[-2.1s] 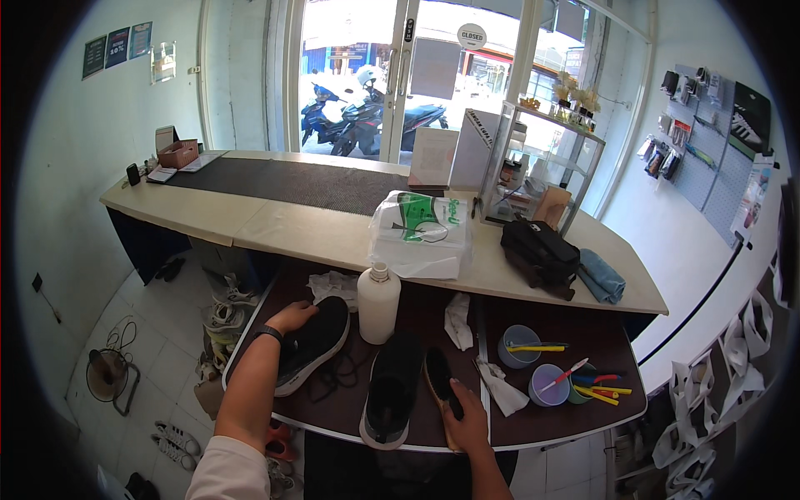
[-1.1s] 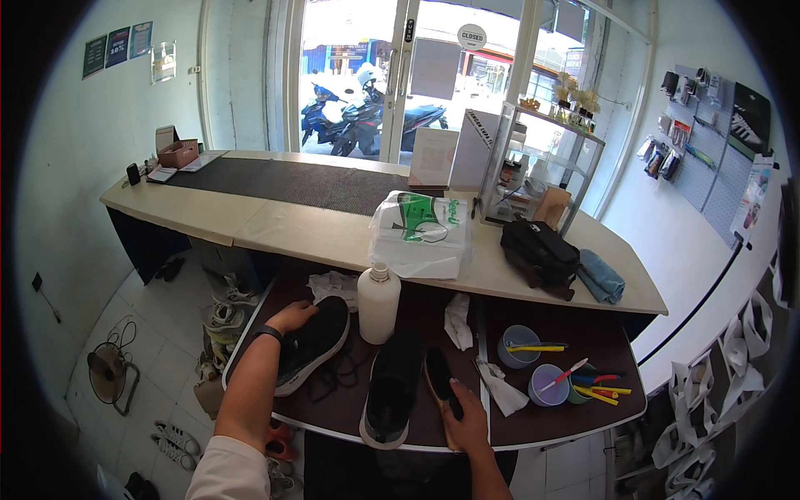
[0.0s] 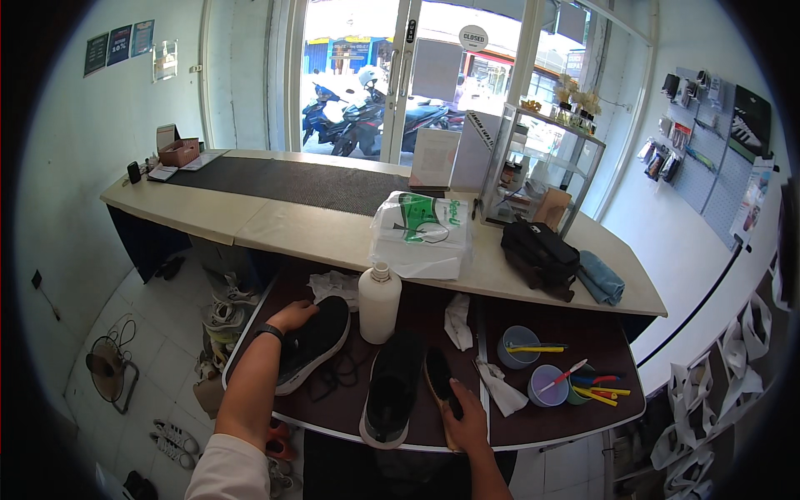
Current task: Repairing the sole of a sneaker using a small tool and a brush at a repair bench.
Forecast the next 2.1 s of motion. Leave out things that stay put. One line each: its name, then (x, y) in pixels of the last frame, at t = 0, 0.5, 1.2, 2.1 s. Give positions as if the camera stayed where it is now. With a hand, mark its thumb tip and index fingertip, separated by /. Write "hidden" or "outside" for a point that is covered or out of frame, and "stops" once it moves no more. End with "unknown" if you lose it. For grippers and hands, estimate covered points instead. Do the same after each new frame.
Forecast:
wooden shoe brush with black bristles: (442, 389) (441, 389) (444, 389) (415, 398)
right hand: (445, 406)/(453, 381) (445, 407)/(453, 381) (452, 404)/(459, 380) outside

